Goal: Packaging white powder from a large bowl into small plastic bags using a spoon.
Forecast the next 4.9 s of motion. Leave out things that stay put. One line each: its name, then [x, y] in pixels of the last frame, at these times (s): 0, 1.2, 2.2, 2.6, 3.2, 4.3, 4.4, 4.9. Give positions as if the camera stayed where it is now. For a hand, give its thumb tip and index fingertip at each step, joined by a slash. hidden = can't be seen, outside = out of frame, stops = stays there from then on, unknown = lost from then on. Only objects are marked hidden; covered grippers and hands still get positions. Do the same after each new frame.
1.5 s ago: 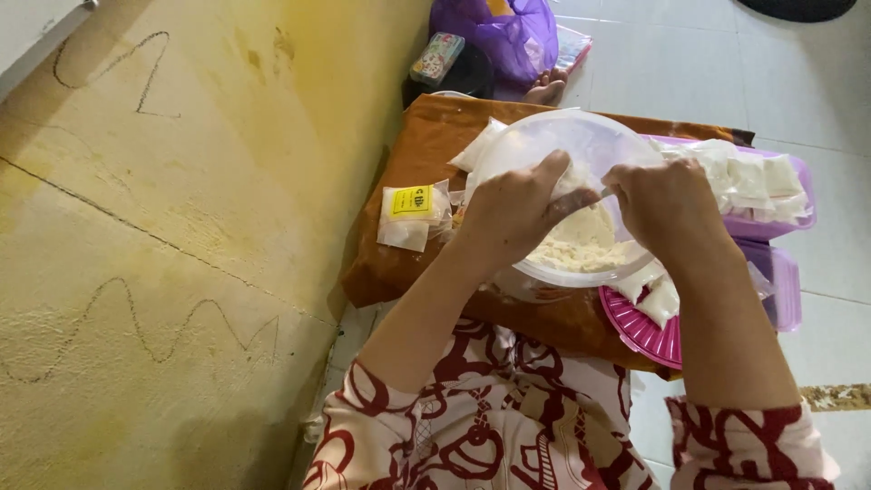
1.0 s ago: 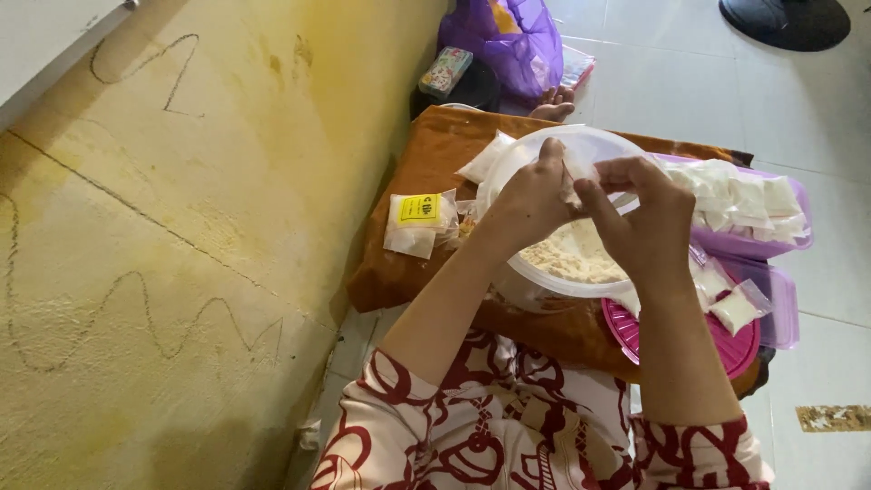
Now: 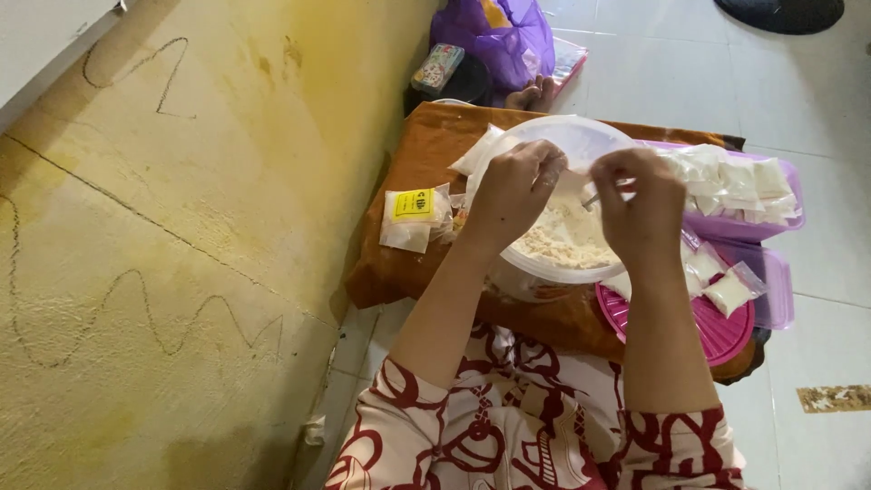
left hand: [560, 162]/[560, 158] [551, 157]/[555, 159] [559, 166]/[565, 164] [566, 179]/[567, 157] [561, 183]/[554, 160] [551, 165]/[531, 151] stops
right hand: [594, 166]/[598, 165] [591, 176]/[595, 164] [588, 187]/[600, 162] [581, 189]/[593, 162] [577, 191]/[579, 162] [598, 176]/[603, 157] [599, 174]/[607, 156] [605, 174]/[613, 153]

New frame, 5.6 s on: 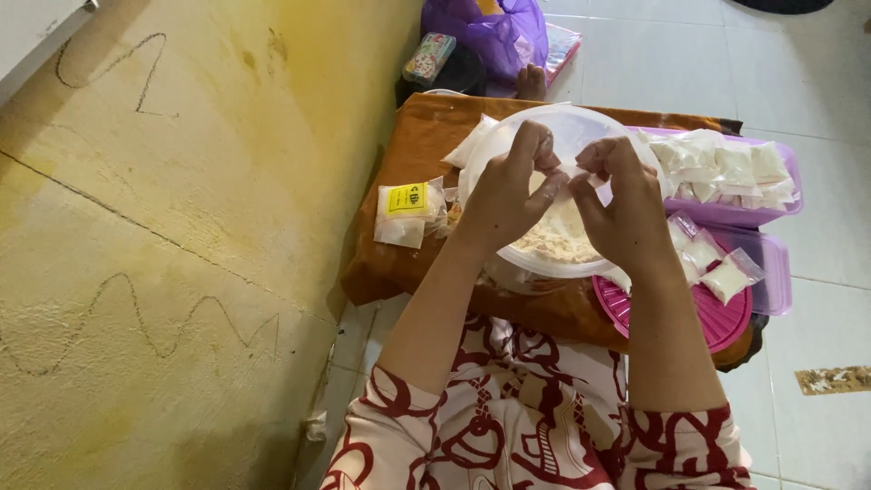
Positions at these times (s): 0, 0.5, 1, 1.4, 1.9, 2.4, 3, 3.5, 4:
small zip bag filled with white powder: [568, 184] [566, 186] [569, 179] [590, 171] [766, 240] [718, 302] [701, 297] [689, 294] [699, 289]
left hand: [558, 179]/[546, 156] [553, 167]/[531, 151] [555, 165]/[530, 153] [540, 152]/[515, 154] [543, 163]/[526, 150] [537, 159]/[517, 146] [538, 160]/[515, 149] [540, 159]/[518, 150] [546, 158]/[524, 144]
right hand: [577, 178]/[581, 161] [585, 173]/[584, 152] [590, 164]/[589, 164] [625, 154]/[624, 155] [814, 232]/[812, 225] [754, 309]/[759, 306] [715, 308]/[736, 300] [703, 302]/[708, 288] [731, 235]/[741, 227]

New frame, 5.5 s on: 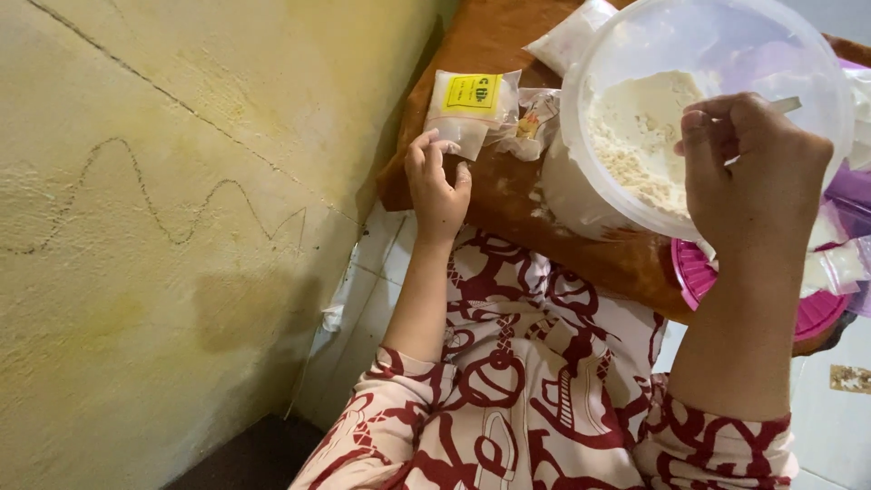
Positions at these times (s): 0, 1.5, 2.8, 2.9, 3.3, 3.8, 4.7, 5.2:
small clear zip bag with red seal line: [456, 137] [707, 118] [726, 121] [725, 126] [721, 124] [719, 123] [707, 132] [711, 124]
left hand: [461, 168]/[456, 150] [676, 107]/[628, 40] [724, 94]/[708, 88] [721, 96]/[709, 95] [716, 86]/[702, 92] [706, 95]/[697, 88] [705, 85]/[697, 93] [708, 95]/[703, 74]
right hand: [701, 117]/[698, 119] [665, 157]/[706, 142] [781, 95]/[792, 85] [778, 96]/[791, 84] [767, 103]/[790, 87] [759, 113]/[787, 86] [750, 106]/[763, 83] [758, 106]/[767, 81]

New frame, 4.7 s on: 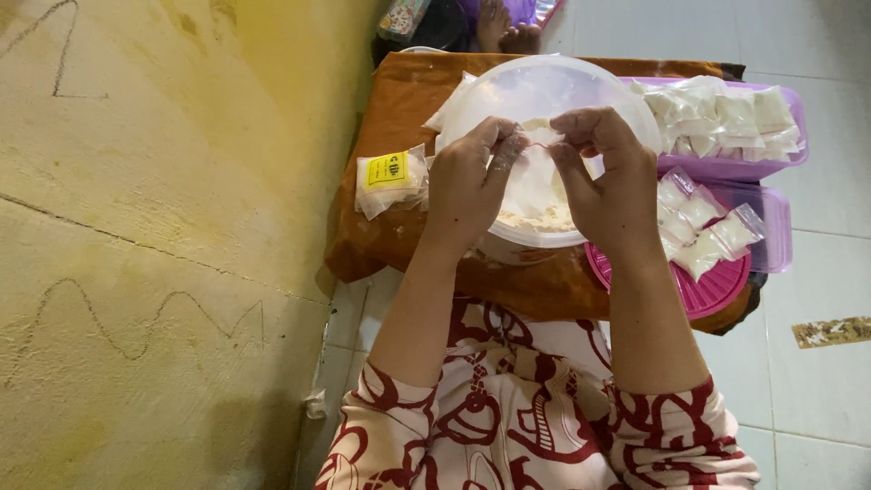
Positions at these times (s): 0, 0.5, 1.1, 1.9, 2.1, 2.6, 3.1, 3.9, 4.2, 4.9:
small clear zip bag with red seal line: [536, 166] [536, 160] [533, 166] [527, 162] [524, 162] [528, 156] [546, 159] [502, 151] [497, 145] [523, 215]
long metal spoon: hidden hidden hidden [595, 136] [595, 136] [595, 136] [595, 136] [595, 136] [555, 149] [601, 166]
left hand: [516, 135]/[519, 140] [522, 141]/[517, 126] [520, 141]/[517, 117] [517, 138]/[503, 117] [513, 135]/[500, 121] [547, 183]/[526, 117] [558, 194]/[540, 141] [530, 154]/[510, 128] [523, 154]/[507, 128] [550, 224]/[526, 201]
right hand: [560, 141]/[557, 124] [565, 139]/[560, 123] [560, 142]/[553, 125] [535, 160]/[534, 164] [537, 156]/[544, 169] [553, 147]/[539, 176] [546, 174]/[560, 202] [600, 154]/[622, 99] [576, 142]/[568, 142] [665, 176]/[677, 149]

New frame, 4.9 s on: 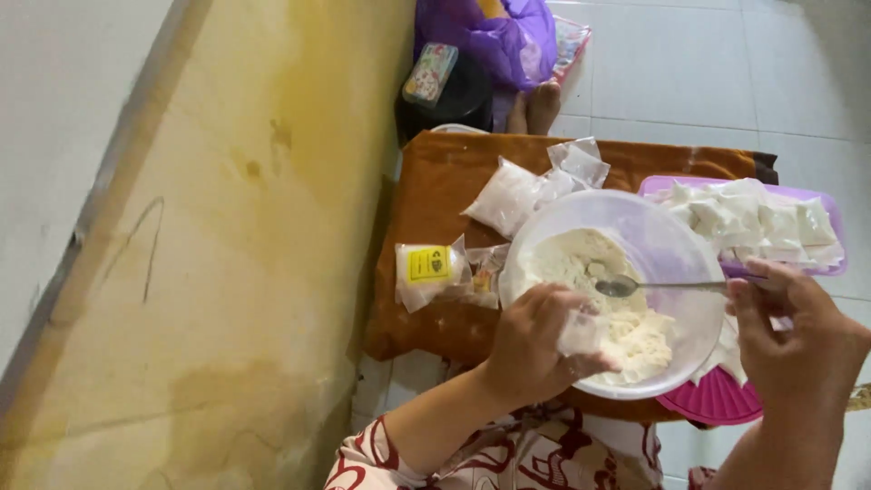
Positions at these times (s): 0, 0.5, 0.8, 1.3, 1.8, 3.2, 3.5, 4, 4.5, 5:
small clear zip bag with red seal line: [581, 331] [526, 282] [546, 212] [549, 222] [559, 216] [574, 238] [570, 225] [560, 222] [564, 222] [567, 223]
long metal spoon: [676, 284] [703, 262] [701, 202] [670, 175] [667, 200] [670, 259] [731, 258] [691, 214] [675, 206] [673, 211]
left hand: [613, 362]/[586, 308] [560, 306]/[535, 260] [582, 237]/[563, 187] [581, 245]/[563, 198] [590, 243]/[575, 201] [605, 263]/[574, 207] [602, 242]/[572, 202] [595, 245]/[568, 196] [598, 247]/[570, 200] [604, 250]/[575, 200]
right hand: [738, 289]/[761, 265] [739, 246]/[753, 226] [737, 182]/[750, 162] [728, 193]/[740, 171] [716, 209]/[730, 188] [734, 310]/[747, 323] outside/[844, 344] [749, 226]/[761, 218] [718, 216]/[726, 210] [728, 219]/[743, 213]

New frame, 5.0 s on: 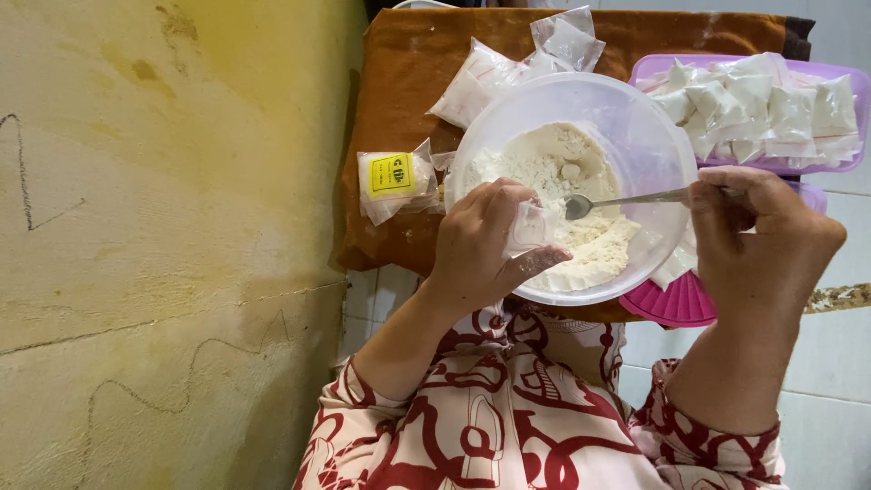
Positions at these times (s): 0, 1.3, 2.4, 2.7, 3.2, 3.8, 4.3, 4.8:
small clear zip bag with red seal line: [529, 229] [542, 233] [518, 232] [520, 233] [542, 230] [547, 231] [540, 226] [507, 200]
long metal spoon: [636, 199] [631, 255] [623, 192] [625, 197] [675, 195] [703, 219] [640, 257] hidden
left hand: [569, 253]/[534, 201] [579, 254]/[532, 210] [554, 274]/[530, 201] [556, 274]/[530, 205] [577, 252]/[535, 197] [579, 257]/[534, 201] [574, 247]/[535, 200] [541, 214]/[530, 172]
right hand: [698, 181]/[713, 175] [718, 298]/[727, 302] [679, 183]/[683, 173] [683, 185]/[691, 172] [765, 182]/[783, 174] [851, 220]/[835, 216] [748, 330]/[746, 316] unknown

